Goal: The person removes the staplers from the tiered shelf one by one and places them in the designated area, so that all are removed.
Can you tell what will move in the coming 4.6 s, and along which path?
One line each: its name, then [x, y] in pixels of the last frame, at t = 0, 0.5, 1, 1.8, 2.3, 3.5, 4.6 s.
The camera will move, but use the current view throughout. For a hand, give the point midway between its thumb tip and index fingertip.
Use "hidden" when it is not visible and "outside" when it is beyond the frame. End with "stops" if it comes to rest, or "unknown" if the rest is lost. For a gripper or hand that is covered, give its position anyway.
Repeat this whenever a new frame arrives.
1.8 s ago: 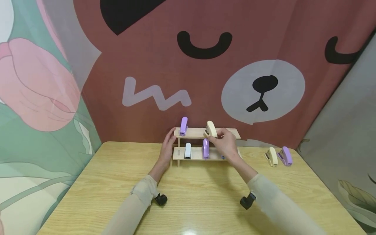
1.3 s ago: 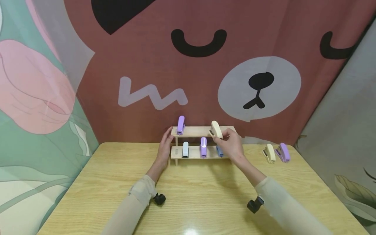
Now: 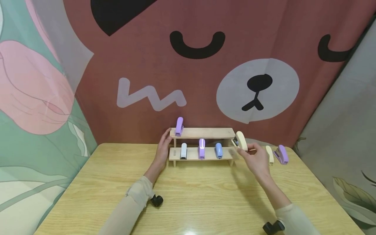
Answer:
cream stapler: [240, 141] [247, 143] [252, 145] [256, 149] [255, 152] stops
right hand: [243, 150] [250, 150] [255, 154] [259, 157] [257, 159] [256, 163] [257, 153]

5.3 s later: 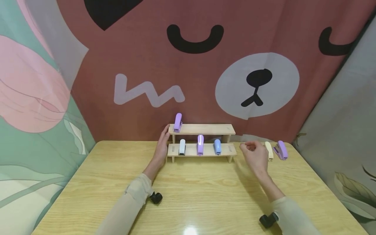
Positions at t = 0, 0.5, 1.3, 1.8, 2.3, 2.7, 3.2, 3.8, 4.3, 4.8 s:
right hand: [245, 144] [221, 135] [199, 129] [187, 129] [180, 129] stops

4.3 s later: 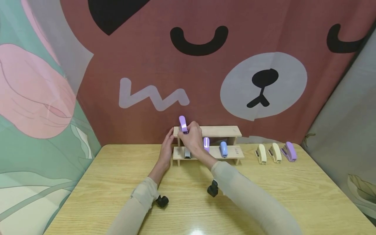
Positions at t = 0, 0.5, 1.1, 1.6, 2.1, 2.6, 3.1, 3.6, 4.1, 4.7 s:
purple stapler: [183, 125] [183, 124] [186, 125] [193, 129] [204, 132] [215, 134] [224, 136] [235, 139] [245, 142] [254, 147]
right hand: [185, 131] [184, 131] [187, 133] [196, 138] [208, 142] [218, 144] [228, 146] [238, 149] [248, 151] [257, 157]

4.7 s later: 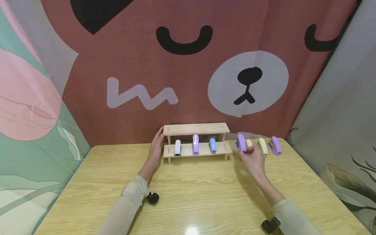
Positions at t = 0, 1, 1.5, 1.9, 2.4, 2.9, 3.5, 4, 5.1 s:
right hand: [244, 152] [242, 153] [239, 152] [239, 153] [238, 156] [238, 156] [241, 154] [242, 150] [231, 151]

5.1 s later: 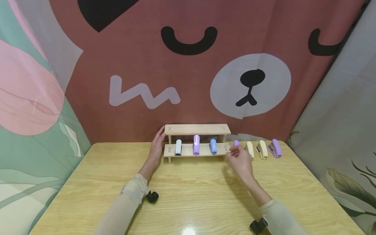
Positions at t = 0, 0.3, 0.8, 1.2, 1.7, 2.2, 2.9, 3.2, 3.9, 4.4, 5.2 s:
blue stapler: [213, 146] [213, 146] [213, 146] [214, 146] [213, 146] [213, 146] [215, 146] [216, 146] [230, 147] [244, 149] [267, 156]
right hand: [231, 152] [223, 152] [215, 150] [214, 152] [214, 152] [215, 152] [217, 153] [218, 153] [233, 153] [246, 156] [270, 163]

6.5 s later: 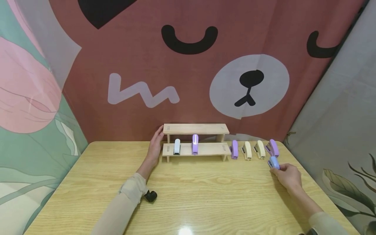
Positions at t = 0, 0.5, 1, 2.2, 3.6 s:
right hand: [277, 170] [277, 170] [278, 167] [258, 162] [225, 156]

